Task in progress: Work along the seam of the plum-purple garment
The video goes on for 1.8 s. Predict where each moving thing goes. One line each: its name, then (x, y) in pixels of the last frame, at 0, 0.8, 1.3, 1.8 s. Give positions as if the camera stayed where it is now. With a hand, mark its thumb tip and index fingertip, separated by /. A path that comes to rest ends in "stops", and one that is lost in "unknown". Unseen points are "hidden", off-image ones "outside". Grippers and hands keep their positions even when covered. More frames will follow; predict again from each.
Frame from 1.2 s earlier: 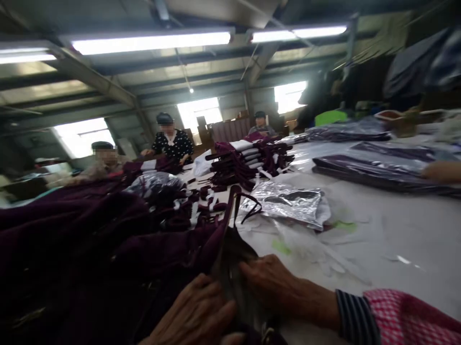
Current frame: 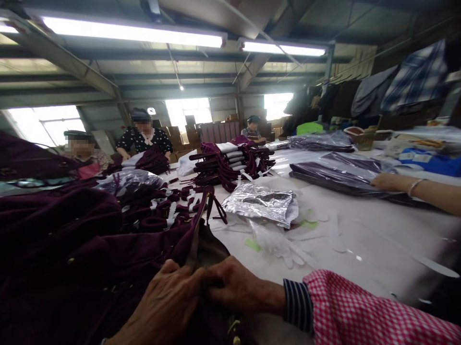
plum-purple garment with beige lining: (184, 292) (187, 283) (184, 297) (177, 305)
small light-green tag: (252, 244) (246, 245) (242, 246) (203, 271)
left hand: (188, 292)/(204, 275) (192, 293)/(202, 300) (180, 307)/(206, 285) (190, 312)/(204, 288)
right hand: (210, 296)/(212, 297) (255, 246)/(252, 251) (249, 247)/(246, 252) (207, 269)/(209, 270)

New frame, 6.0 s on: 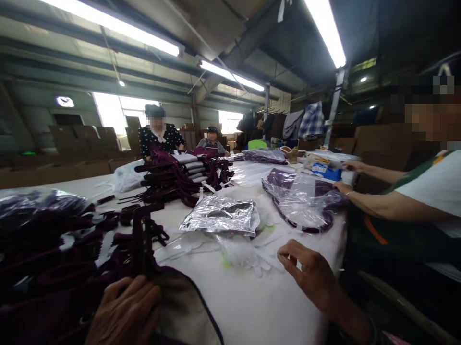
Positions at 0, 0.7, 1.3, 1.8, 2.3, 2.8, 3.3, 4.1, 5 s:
plum-purple garment with beige lining: (148, 311) (141, 335) outside (139, 343) outside outside outside outside outside
left hand: (152, 298)/(157, 307) (153, 302)/(153, 313) (155, 299)/(154, 311) (155, 299)/(154, 312) (153, 297)/(155, 307) (136, 303)/(135, 314) (145, 299)/(140, 312) (147, 295)/(146, 307) (144, 315)/(155, 311)
right hand: (279, 255)/(281, 264) (259, 259)/(263, 266) (284, 296)/(297, 310) (263, 261)/(272, 269) (287, 285)/(284, 286) (192, 312)/(194, 318) (178, 316)/(183, 315) (177, 319)/(183, 315) (171, 311)/(178, 307)

